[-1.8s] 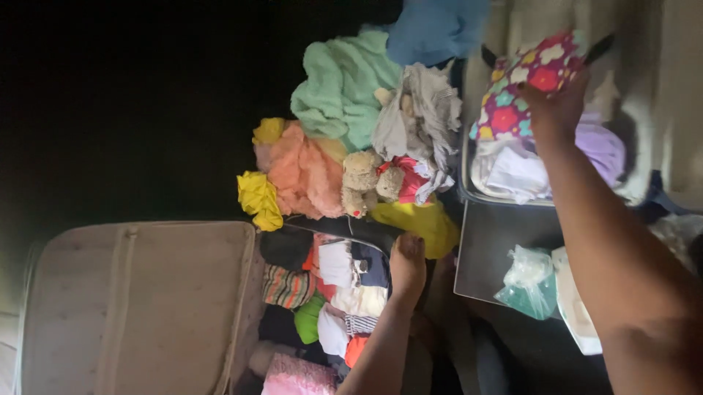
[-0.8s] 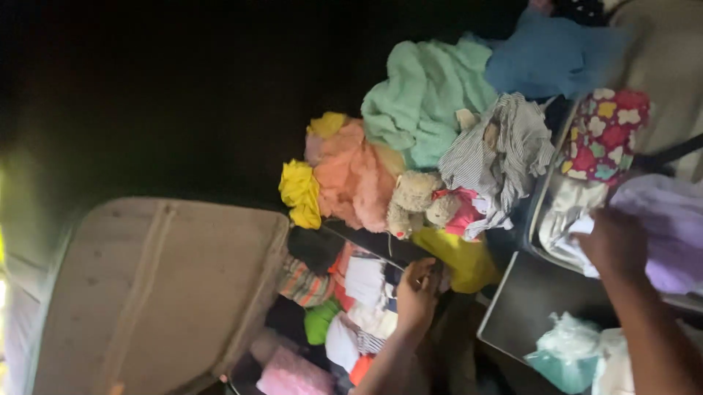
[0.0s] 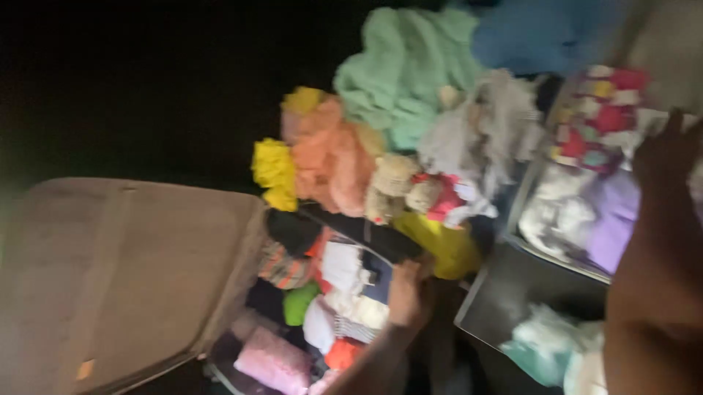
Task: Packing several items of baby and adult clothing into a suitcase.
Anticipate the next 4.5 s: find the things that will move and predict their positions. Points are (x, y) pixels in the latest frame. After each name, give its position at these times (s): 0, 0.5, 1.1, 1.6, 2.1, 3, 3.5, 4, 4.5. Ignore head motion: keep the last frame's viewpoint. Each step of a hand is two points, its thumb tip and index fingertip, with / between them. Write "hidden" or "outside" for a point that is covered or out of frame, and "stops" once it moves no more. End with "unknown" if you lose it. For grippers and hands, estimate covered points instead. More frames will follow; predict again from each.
small folded white cloth: (650, 128) hidden hidden hidden hidden outside stops
pink rosette baby garment: (332, 159) (332, 159) (331, 178) (356, 298) (393, 389) outside outside outside outside
left hand: (426, 278)/(422, 263) (422, 278)/(415, 259) (383, 319)/(387, 308) (341, 297)/(367, 280) outside/(381, 387) outside outside outside outside
right hand: (663, 122)/(678, 110) (420, 189)/(422, 168) (380, 183)/(381, 177) (423, 343)/(411, 346) (500, 391)/outside outside outside outside outside

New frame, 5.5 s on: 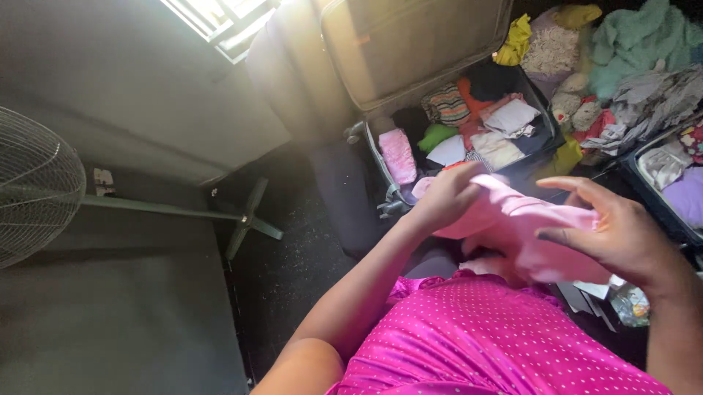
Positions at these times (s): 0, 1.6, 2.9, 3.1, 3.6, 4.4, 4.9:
pink rosette baby garment: (516, 228) (549, 203) (516, 169) (526, 174) (543, 210) (538, 211) (562, 187)
left hand: (478, 191)/(482, 179) (464, 203)/(468, 189) (467, 189)/(466, 197) (481, 170)/(491, 161) (522, 206)/(512, 170) (494, 189)/(511, 190) (495, 170)/(490, 139)
right hand: (544, 234)/(541, 191) (661, 168)/(643, 164) (534, 232)/(543, 182) (524, 239)/(530, 191) (568, 185)/(575, 169) (583, 197)/(577, 167) (593, 181)/(601, 152)

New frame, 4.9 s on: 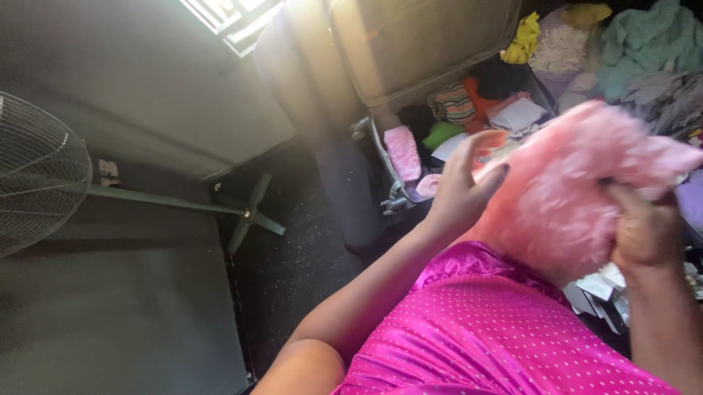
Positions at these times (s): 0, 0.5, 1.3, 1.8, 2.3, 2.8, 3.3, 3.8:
pink rosette baby garment: (571, 189) (551, 154) (493, 155) (532, 174) (556, 193) (559, 162) (534, 163) (546, 171)
left hand: (505, 169)/(500, 137) (516, 176)/(510, 160) (481, 167)/(470, 138) (533, 209)/(526, 160) (522, 184)/(512, 131) (513, 165)/(524, 159) (497, 154)/(504, 144) (510, 168)/(510, 152)
right hand: (603, 184)/(613, 155) (577, 180)/(590, 153) (601, 181)/(643, 152) (507, 226)/(534, 158) (544, 211)/(555, 184) (550, 176)/(584, 154) (561, 176)/(565, 155) (553, 193)/(560, 170)

